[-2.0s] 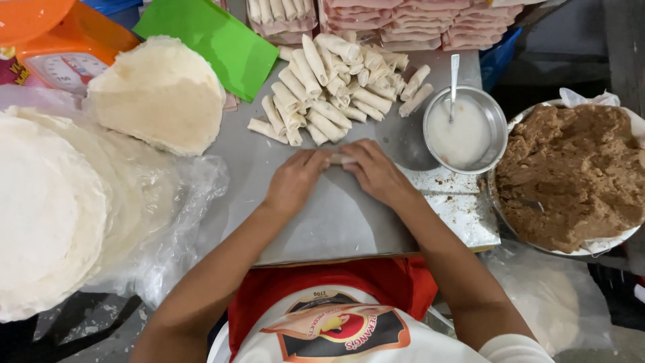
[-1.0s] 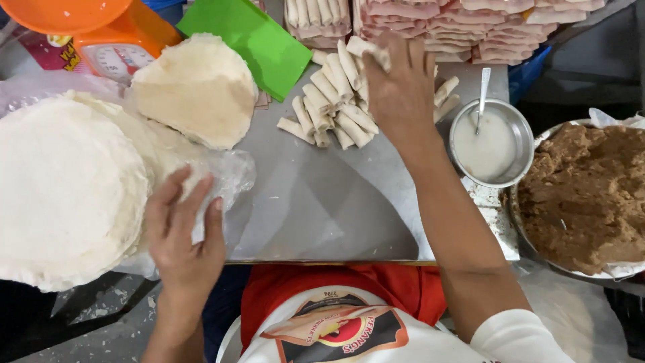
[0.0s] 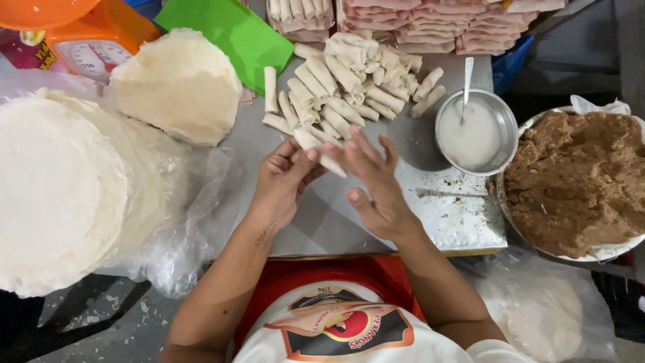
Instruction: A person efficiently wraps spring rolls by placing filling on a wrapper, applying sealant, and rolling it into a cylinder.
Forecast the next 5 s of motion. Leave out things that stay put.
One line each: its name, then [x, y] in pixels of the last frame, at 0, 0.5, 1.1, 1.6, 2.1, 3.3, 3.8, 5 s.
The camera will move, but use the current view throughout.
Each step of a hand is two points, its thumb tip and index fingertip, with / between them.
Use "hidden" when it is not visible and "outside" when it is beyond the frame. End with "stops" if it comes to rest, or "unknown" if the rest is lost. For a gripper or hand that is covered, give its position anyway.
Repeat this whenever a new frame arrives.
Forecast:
rolled spring roll: [319, 152] [321, 173] [299, 56] [306, 55] [306, 55] [306, 55] [306, 55] hidden
small stack of round wrappers: [175, 87] [175, 87] [175, 87] [175, 87] [153, 84] [438, 180] [318, 194] hidden
left hand: [315, 148]/[318, 140] [315, 172]/[312, 165] [252, 180]/[204, 134] [83, 184]/[74, 164] [146, 193]/[76, 169] unknown
right hand: [348, 193]/[345, 141] [320, 195]/[345, 134] [313, 72]/[309, 57] [262, 121]/[249, 112] [203, 108]/[198, 104] [448, 203]/[448, 187] [340, 198]/[350, 202] unknown

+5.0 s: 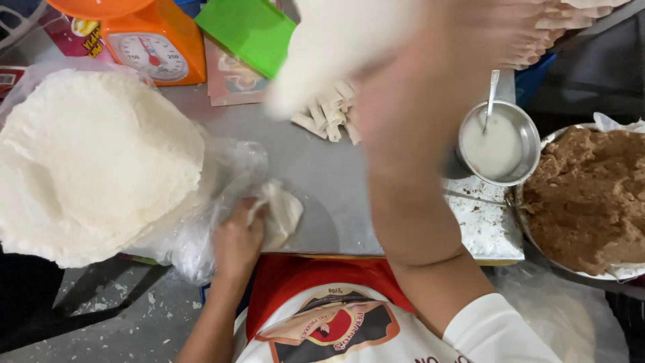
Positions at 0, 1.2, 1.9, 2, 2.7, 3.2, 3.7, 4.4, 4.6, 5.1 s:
spring roll wrapper: [275, 212] [359, 195] [364, 197] [364, 197] [364, 197] [364, 197] [364, 197] [361, 197] [372, 187] [366, 185]
metal fork: [479, 199] [479, 199] [491, 198] [497, 198] [495, 200] [493, 201] [397, 211] [395, 192] [533, 167] [484, 203]
portion of brown filling: hidden hidden hidden hidden hidden [460, 194] [369, 208] [363, 208] hidden hidden
left hand: [259, 215]/[259, 201] [362, 252]/[357, 237] [356, 247]/[361, 244] [355, 246]/[361, 243] [354, 245]/[360, 242] [353, 244]/[360, 241] [355, 245]/[346, 248] [354, 241]/[350, 241] [360, 201]/[362, 196] [356, 207]/[372, 193]

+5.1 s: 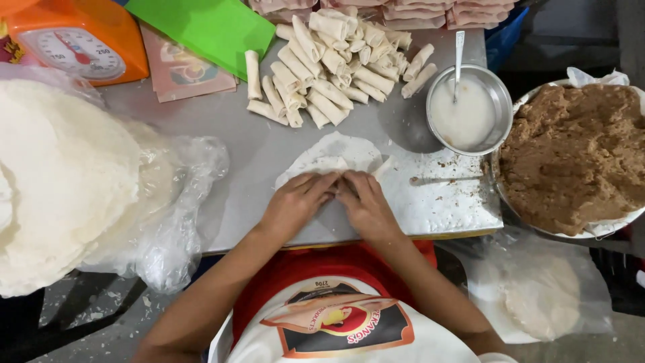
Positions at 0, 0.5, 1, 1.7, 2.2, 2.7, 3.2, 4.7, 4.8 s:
small stack of round wrappers: [5, 202] [5, 202] [5, 202] [5, 202] [5, 202] [5, 202] [5, 202] hidden [239, 170]
spring roll wrapper: [335, 166] [337, 165] [323, 165] [330, 157] [332, 151] [331, 137] [330, 138] [267, 43] [267, 43]
left hand: [323, 192]/[337, 176] [313, 191]/[319, 177] [293, 184]/[300, 179] [322, 167]/[323, 165] [322, 153]/[325, 149] [327, 140]/[325, 136] [307, 145]/[309, 124] unknown
right hand: [343, 193]/[340, 184] [371, 200]/[358, 180] [355, 192]/[341, 173] [339, 167]/[332, 166] [341, 149]/[336, 149] [338, 140]/[336, 134] [343, 133]/[333, 120] [333, 202]/[326, 180] [344, 195]/[340, 162]

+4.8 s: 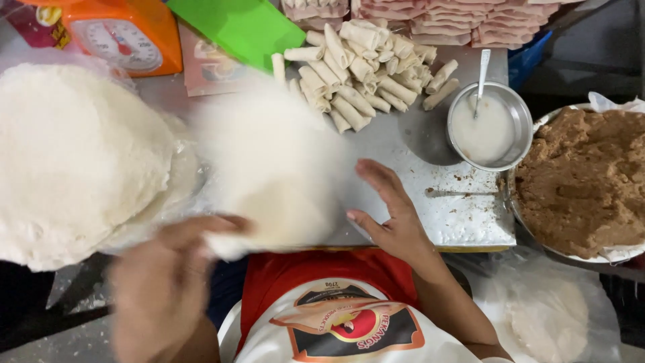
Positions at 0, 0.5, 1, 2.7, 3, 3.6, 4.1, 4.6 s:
small stack of round wrappers: [270, 171] [334, 174] [339, 171] hidden hidden hidden hidden hidden
spring roll wrapper: hidden hidden hidden [333, 198] [351, 184] [340, 190] stops
left hand: [173, 228]/[211, 214] [283, 175]/[295, 171] [300, 194]/[297, 186] [98, 182]/[20, 185] [338, 216]/[336, 199] [342, 236]/[343, 231] [343, 242]/[340, 238] [340, 218]/[315, 181]
right hand: [362, 203]/[360, 171] [377, 188]/[384, 167] [309, 203]/[307, 198] [376, 162]/[397, 183] [471, 134]/[486, 111] [395, 169]/[402, 138] [333, 183]/[335, 151] [562, 238]/[565, 234]

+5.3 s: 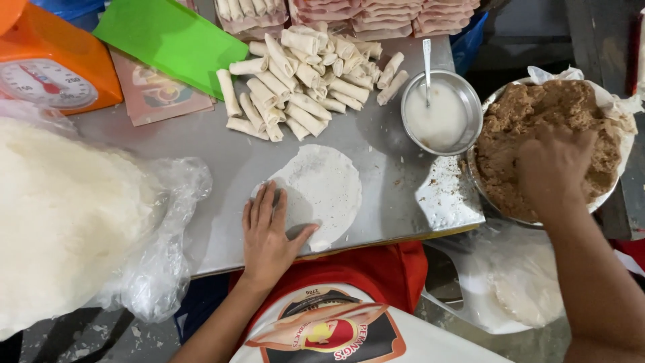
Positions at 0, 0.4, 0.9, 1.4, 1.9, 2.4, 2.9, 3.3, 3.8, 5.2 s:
spring roll wrapper: [310, 196] [310, 196] [310, 196] [310, 196] [311, 201] [314, 179] [311, 183] [310, 178] [298, 180] [313, 150]
metal fork: hidden [506, 163] [346, 212] [322, 205] [445, 157] [435, 200] stops
portion of brown filling: hidden [475, 158] [304, 212] [304, 210] [310, 211] hidden hidden hidden hidden hidden
left hand: [316, 225]/[284, 193] [317, 226]/[278, 190] [317, 229]/[276, 189] [320, 229]/[276, 187] [291, 240]/[296, 215] [280, 175]/[277, 169] [308, 212]/[308, 201] [278, 213]/[283, 195] [260, 204]/[268, 198] [305, 152]/[305, 148]
right hand: [531, 175]/[526, 167] [557, 175]/[532, 161] [395, 211]/[365, 208] [351, 201]/[327, 197] [501, 160]/[529, 175] [374, 197]/[363, 186] [336, 204]/[329, 199] [347, 214]/[332, 196] [324, 210]/[308, 189] [322, 147]/[323, 151]

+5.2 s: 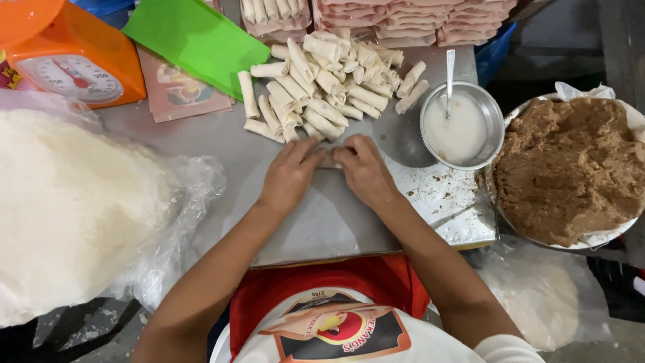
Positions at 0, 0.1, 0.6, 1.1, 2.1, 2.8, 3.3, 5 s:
small stack of round wrappers: hidden hidden hidden hidden [328, 196] [316, 201] [299, 209] [147, 222]
spring roll wrapper: [329, 158] [329, 157] [329, 170] [283, 82] hidden hidden hidden hidden
thin round wrapper: hidden hidden hidden hidden hidden hidden [296, 185] [383, 165]
left hand: [320, 159]/[320, 155] [322, 161]/[322, 155] [309, 182]/[319, 165] unknown
right hand: [338, 155]/[338, 159] [334, 162]/[333, 160] [338, 175]/[333, 173] [278, 95]/[272, 92] [303, 201]/[306, 201] [293, 190]/[299, 199] [313, 195]/[317, 196] [408, 152]/[401, 142]

